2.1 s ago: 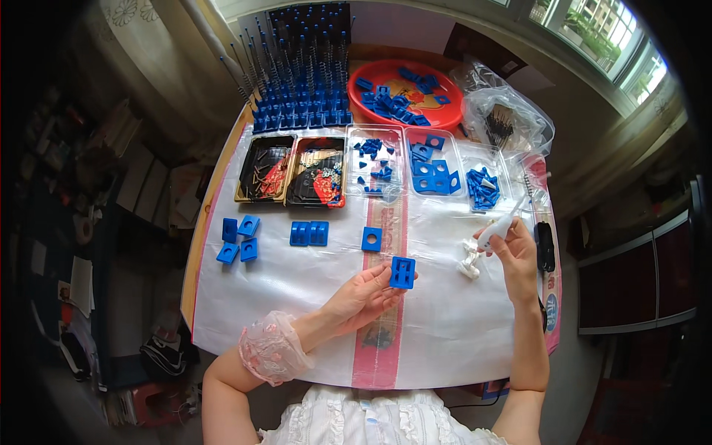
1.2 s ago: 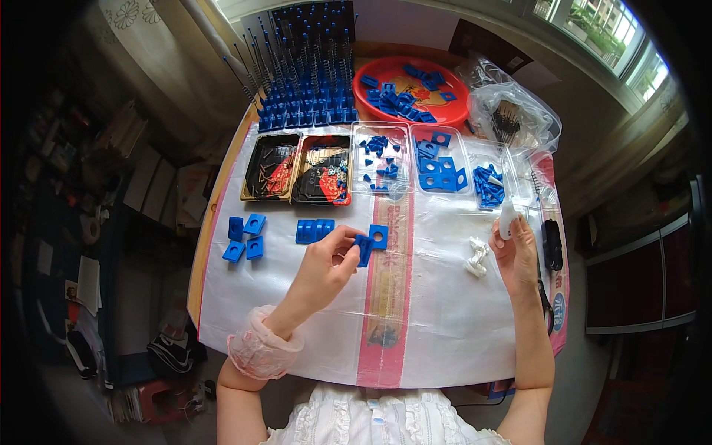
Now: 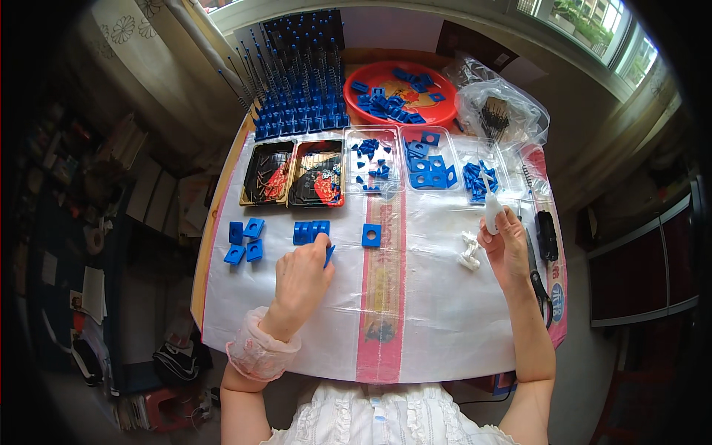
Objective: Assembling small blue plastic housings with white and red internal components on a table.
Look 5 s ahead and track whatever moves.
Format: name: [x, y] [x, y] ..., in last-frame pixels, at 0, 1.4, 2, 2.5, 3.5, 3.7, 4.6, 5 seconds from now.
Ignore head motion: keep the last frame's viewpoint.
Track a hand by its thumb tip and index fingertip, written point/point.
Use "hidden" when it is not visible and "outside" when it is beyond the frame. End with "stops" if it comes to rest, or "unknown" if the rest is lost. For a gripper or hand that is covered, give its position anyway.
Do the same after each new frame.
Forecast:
blue plate with round hole: [372, 235] [394, 253] [410, 280] [409, 265] [405, 255] [406, 256] stops
small white glue bottle: [493, 212] [496, 212] [497, 211] [506, 206] [480, 224] stops
left hand: [329, 261]/[323, 247] [396, 269]/[396, 244] [414, 283]/[418, 275] [398, 260]/[413, 263] [391, 252]/[406, 259] stops
right hand: [501, 212]/[496, 213] [504, 210]/[497, 214] [508, 209]/[497, 209] [516, 207]/[507, 208] [494, 213]/[490, 223] [493, 213]/[489, 222] [487, 219]/[482, 220] [485, 222]/[483, 225]

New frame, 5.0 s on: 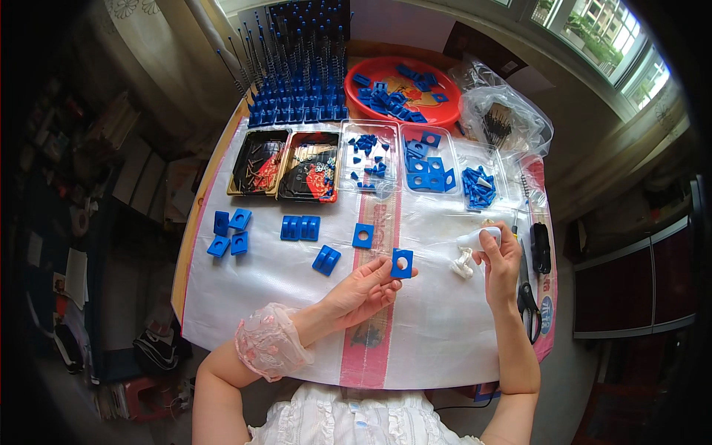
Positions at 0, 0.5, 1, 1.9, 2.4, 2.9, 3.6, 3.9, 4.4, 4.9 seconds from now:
blue plate with round hole: [402, 264] [403, 265] [402, 264] [395, 255] [396, 256] [396, 256] [390, 248] stops
left hand: [387, 258]/[402, 262] [389, 260]/[404, 264] [390, 259]/[403, 264] [380, 250]/[395, 254] [381, 250]/[396, 254] [381, 250]/[395, 256] [375, 245]/[391, 250] [372, 245]/[388, 246] stops
right hand: [484, 231]/[480, 234] [483, 232]/[480, 234] [483, 232]/[481, 233] [491, 225]/[486, 229] [490, 226]/[485, 231] [490, 226]/[486, 229] [498, 224]/[491, 229] [493, 227]/[488, 233] [486, 231]/[483, 235] [486, 231]/[481, 236]

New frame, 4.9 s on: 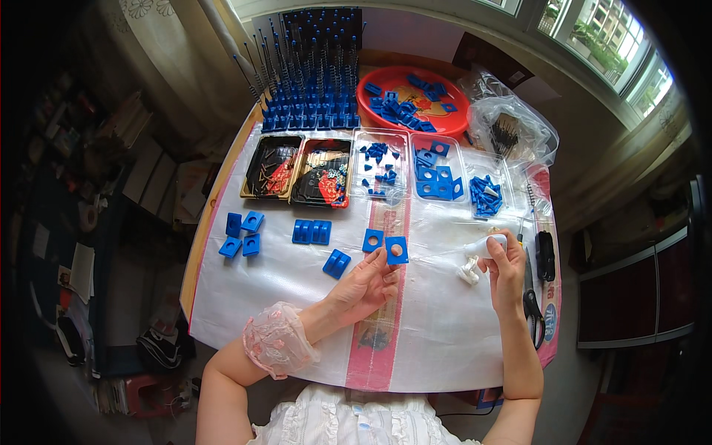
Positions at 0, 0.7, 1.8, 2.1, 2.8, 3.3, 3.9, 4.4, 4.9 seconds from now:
small white glue bottle: [484, 246] [485, 247] [478, 253] [478, 253] [481, 251] [494, 229] [493, 215] [463, 226] [459, 229]
right hand: [492, 238]/[488, 242] [493, 239]/[489, 243] [484, 245]/[482, 246] [483, 246]/[481, 247] [489, 242]/[486, 246] [502, 229]/[497, 225] [485, 223]/[490, 208] [455, 235]/[464, 221] [453, 238]/[459, 225]

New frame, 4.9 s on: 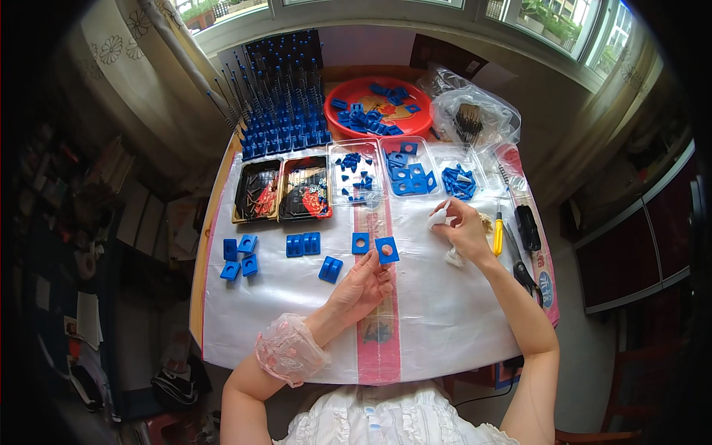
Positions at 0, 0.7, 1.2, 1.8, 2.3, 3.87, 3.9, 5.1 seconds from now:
blue plate with round hole: [387, 249] [386, 248] [386, 247] [393, 253] [395, 254] [400, 277] [399, 277] [420, 257]
left hand: [376, 252]/[387, 252] [374, 250]/[387, 250] [369, 250]/[387, 249] [378, 256]/[394, 255] [376, 257]/[394, 257] [386, 276]/[406, 270] [386, 277]/[405, 269] [381, 282]/[365, 284]
right hand: [436, 229]/[439, 215] [453, 244]/[463, 226] [387, 272]/[377, 232] [396, 273]/[384, 237] [400, 271]/[384, 238] [412, 285]/[397, 258] [411, 286]/[396, 259] [423, 275]/[423, 244]

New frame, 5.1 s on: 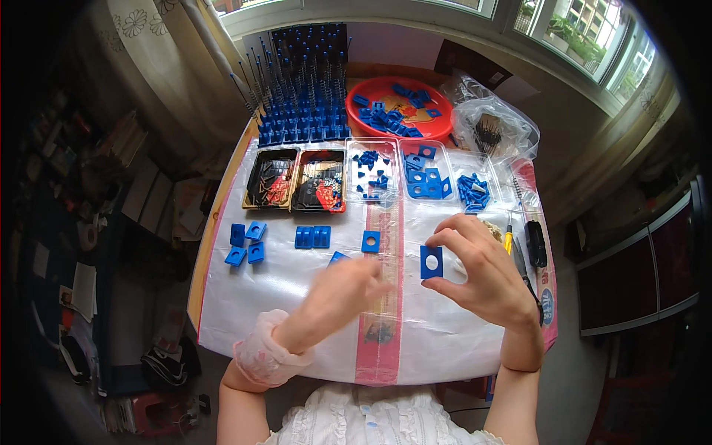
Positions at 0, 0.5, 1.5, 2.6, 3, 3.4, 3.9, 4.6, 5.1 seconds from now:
blue slotted plastic housing: [338, 258] [342, 259] [388, 275] stops
blue plate with round hole: [432, 261] [422, 267] [399, 273] [395, 275] stops
left hand: [388, 282]/[372, 283] [348, 266]/[334, 256] [383, 271]/[402, 272] stops
right hand: [433, 280]/[436, 249] [425, 284]/[427, 254] [410, 289]/[399, 259] [407, 290]/[395, 261] stops

